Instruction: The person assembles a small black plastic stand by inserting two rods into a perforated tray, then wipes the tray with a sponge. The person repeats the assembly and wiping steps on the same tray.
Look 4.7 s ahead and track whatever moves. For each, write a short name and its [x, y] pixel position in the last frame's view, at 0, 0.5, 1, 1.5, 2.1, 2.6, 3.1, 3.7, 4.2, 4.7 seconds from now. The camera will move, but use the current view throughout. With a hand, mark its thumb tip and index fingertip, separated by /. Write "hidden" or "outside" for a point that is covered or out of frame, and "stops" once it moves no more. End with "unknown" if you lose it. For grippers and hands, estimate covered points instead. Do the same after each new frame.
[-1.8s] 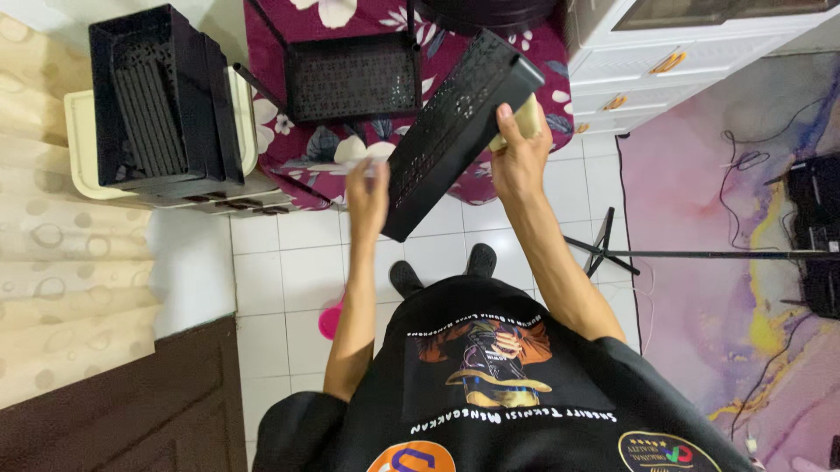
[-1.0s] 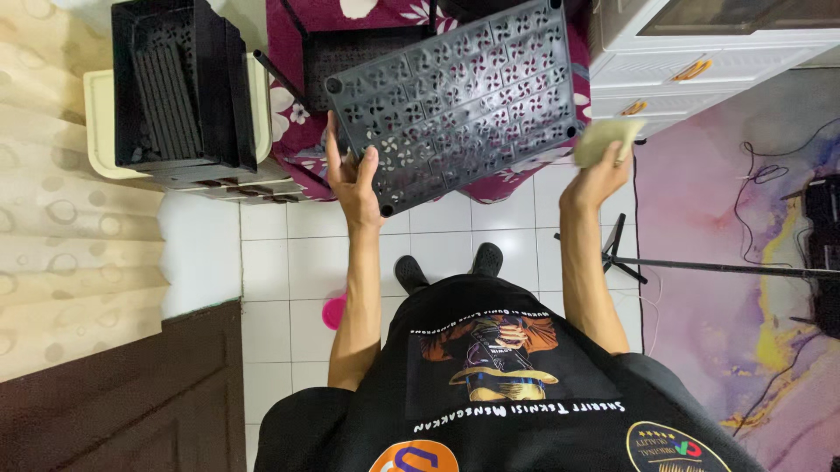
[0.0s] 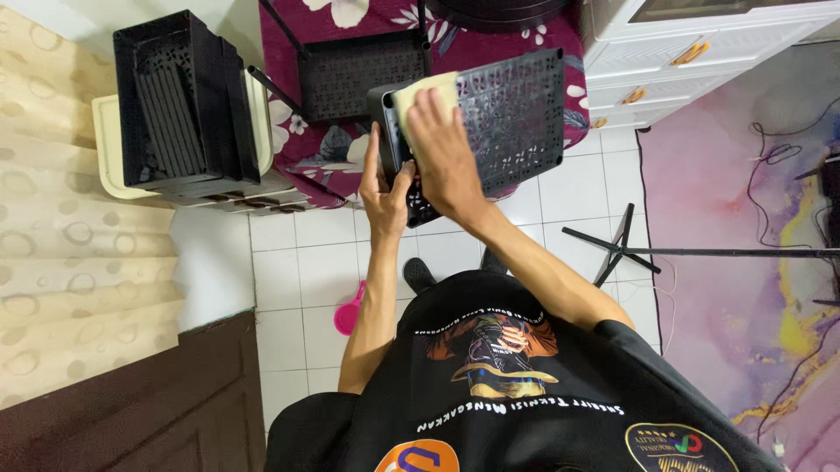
black perforated plastic tray: [472, 134] [455, 131] [448, 133] [467, 141] [444, 112] [445, 109] [434, 115] [461, 114] [463, 141] [453, 105]
pale yellow sponge: [427, 104] [557, 54] [553, 67] [518, 95] [481, 136] [517, 108] [537, 84] [423, 167] [492, 77] [426, 190]
left hand: [408, 168]/[376, 128] [393, 165]/[358, 129] [374, 163]/[335, 120] [385, 137]/[372, 119] [352, 134]/[335, 119] [359, 147]/[341, 135] [349, 149]/[333, 136] [369, 137]/[356, 122] [374, 136]/[372, 121] [350, 129]/[349, 116]
right hand: [430, 154]/[416, 111] [551, 89]/[551, 50] [548, 77]/[552, 49] [500, 127]/[503, 81] [474, 167]/[464, 128] [500, 139]/[508, 92] [541, 106]/[555, 68] [429, 200]/[408, 163] [486, 112]/[487, 57] [439, 218]/[412, 197]

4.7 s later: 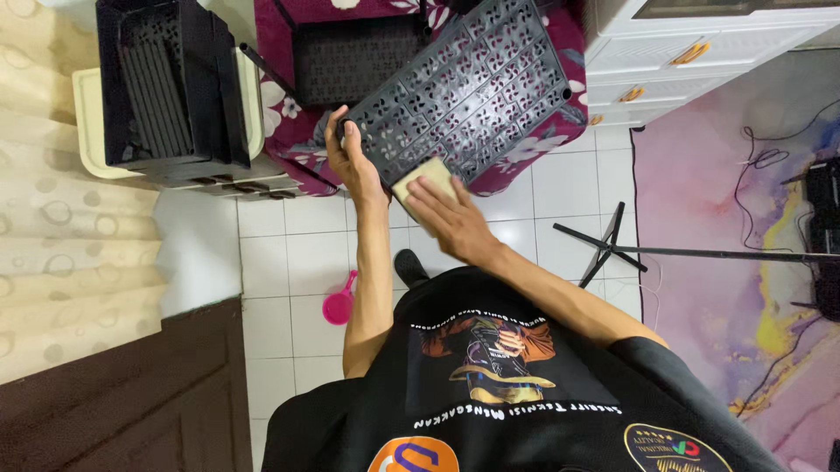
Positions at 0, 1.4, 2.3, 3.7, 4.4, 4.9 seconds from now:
black perforated plastic tray: [454, 100] [450, 124] [455, 167] [449, 174] [441, 155] [440, 174]
pale yellow sponge: [425, 187] [487, 122] [471, 149] [491, 77] [484, 141] [520, 121]
left hand: [347, 123]/[347, 109] [345, 150]/[345, 135] [408, 135]/[382, 93] [415, 161]/[381, 120] [409, 149]/[377, 122] [408, 164]/[384, 141]
right hand: [439, 216]/[412, 194] [493, 152]/[532, 110] [509, 124]/[528, 82] [497, 102]/[473, 64] [490, 157]/[472, 135] [521, 117]/[520, 113]

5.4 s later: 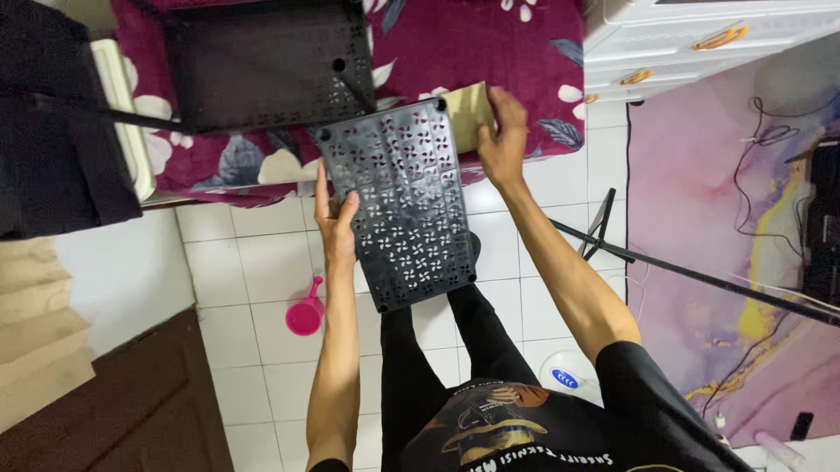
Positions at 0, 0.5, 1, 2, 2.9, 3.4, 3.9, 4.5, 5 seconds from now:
black perforated plastic tray: [398, 205] [381, 258] [210, 249] outside outside outside outside outside outside
left hand: [356, 193]/[323, 161] [393, 258]/[368, 196] [307, 320]/[293, 282] [195, 109]/[173, 86] [223, 85]/[218, 71] [206, 65]/[189, 51] [59, 35]/[102, 36] [63, 49]/[91, 26] [36, 42]/[68, 12]
right hand: [486, 119]/[493, 88] [404, 228]/[415, 155] [364, 316]/[367, 296] [306, 104]/[313, 82] [316, 86]/[320, 64] [323, 84]/[325, 63] [328, 75]/[329, 55] [320, 72]/[317, 36] [397, 37]/[380, 29]

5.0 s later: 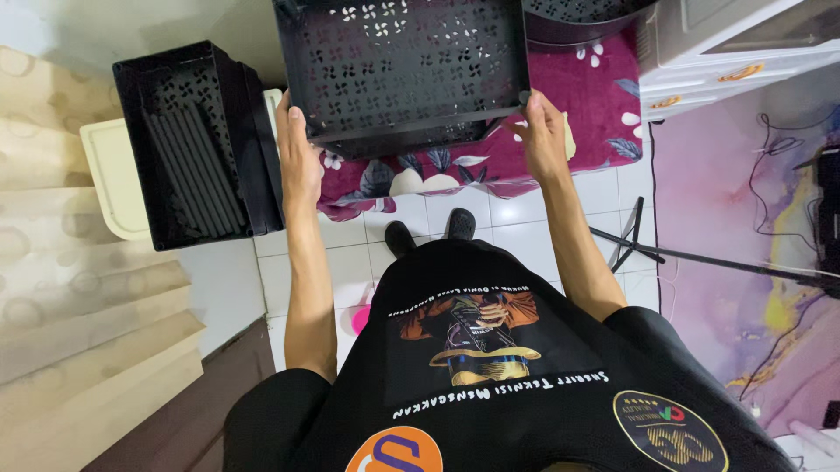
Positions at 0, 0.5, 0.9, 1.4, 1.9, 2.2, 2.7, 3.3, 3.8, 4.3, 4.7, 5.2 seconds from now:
black perforated plastic tray: [404, 66] [401, 63] [403, 63] [405, 55] [411, 56] [410, 59] [404, 58] [393, 51] [375, 43] [392, 79] [382, 104] [367, 152]
black perforated tray with four rods attached: [409, 136] [409, 136] [409, 136] [409, 136] [409, 136] [409, 136] [409, 136] [409, 136] [497, 130] [566, 105] [556, 109] [553, 135]
left hand: [290, 111]/[296, 86] [287, 108]/[293, 84] [291, 109]/[296, 87] [291, 116]/[301, 105] [295, 119]/[316, 120] [305, 126]/[306, 101] [305, 128]/[300, 104] [478, 127]/[470, 79] [433, 87]/[414, 87] [386, 116]/[395, 113] [392, 143]/[386, 122] [390, 130]/[349, 74]
right hand: [536, 99]/[513, 90] [534, 92]/[508, 97] [533, 95]/[509, 95] [534, 95]/[515, 102] [534, 95]/[515, 101] [532, 96]/[514, 102] [533, 97]/[511, 106] [490, 122]/[485, 112] [446, 141]/[447, 114] [438, 155]/[434, 135] [431, 179]/[428, 159] [438, 138]/[435, 104]

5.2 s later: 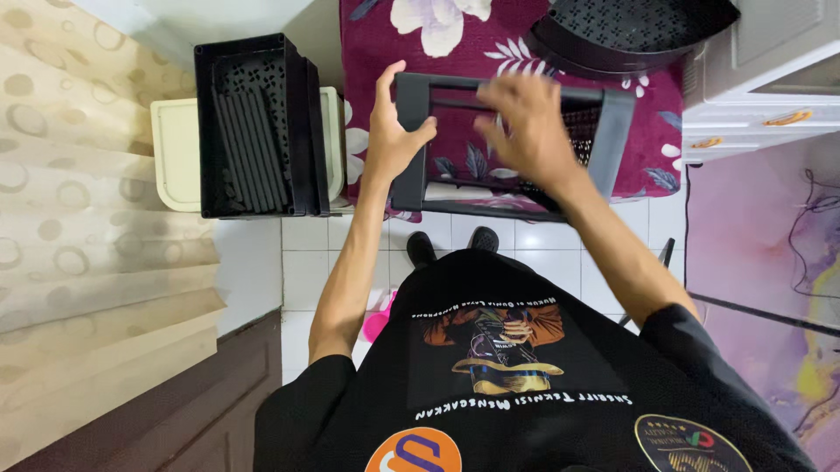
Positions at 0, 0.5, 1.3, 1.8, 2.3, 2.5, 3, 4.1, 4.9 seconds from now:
black perforated plastic tray: [409, 142] [417, 158] [430, 111] [391, 118] [405, 110] [401, 82] [397, 70] [401, 91] [402, 87]
black perforated tray with four rods attached: [588, 147] [590, 186] [585, 152] [544, 142] [544, 152] [556, 115] [569, 67] [563, 86] [562, 85]
left hand: [434, 123]/[405, 67] [449, 131]/[430, 90] [457, 94]/[420, 39] [402, 110]/[375, 81] [409, 130]/[395, 102] [408, 107]/[392, 85] [387, 74]/[379, 63] [401, 114]/[386, 108] [410, 115]/[390, 106]
right hand: [480, 133]/[482, 101] [483, 122]/[491, 109] [486, 121]/[500, 104] [468, 144]/[474, 117] [547, 124]/[582, 77] [555, 111]/[597, 55] [549, 109]/[608, 69] [447, 144]/[450, 131] [441, 144]/[445, 135]

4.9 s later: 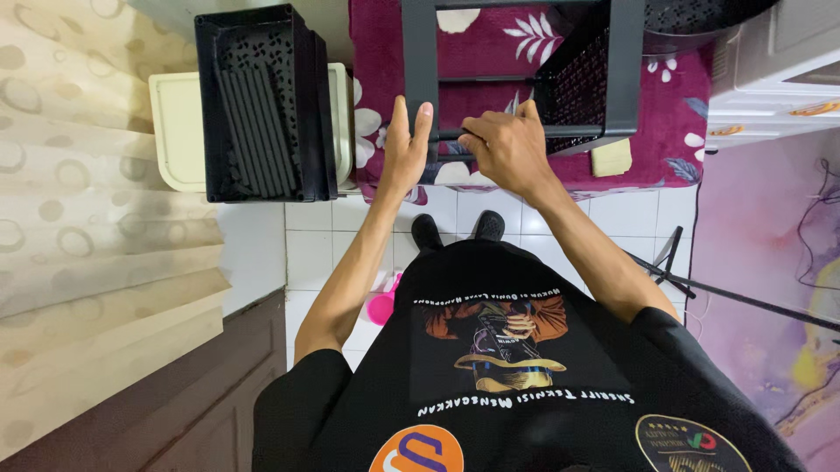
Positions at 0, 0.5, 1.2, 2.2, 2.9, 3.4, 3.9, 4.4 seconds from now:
black perforated plastic tray: [420, 76] [421, 102] [428, 147] [433, 132] [415, 66] [404, 82] [406, 109] [406, 44]
black perforated tray with four rods attached: [591, 76] [594, 96] [607, 150] [604, 161] [569, 86] [547, 93] [546, 118] [571, 58]
left hand: [427, 106]/[404, 94] [444, 84]/[383, 28] [457, 125]/[434, 73] [461, 127]/[428, 58] [410, 92]/[406, 90] [399, 94]/[392, 109] [432, 40]/[397, 3] [435, 26]/outside
right hand: [462, 139]/[466, 129] [473, 178]/[467, 154] [491, 110]/[500, 93] [607, 107]/[616, 87] [548, 144]/[564, 114] [532, 151]/[546, 124] [465, 25]/outside outside

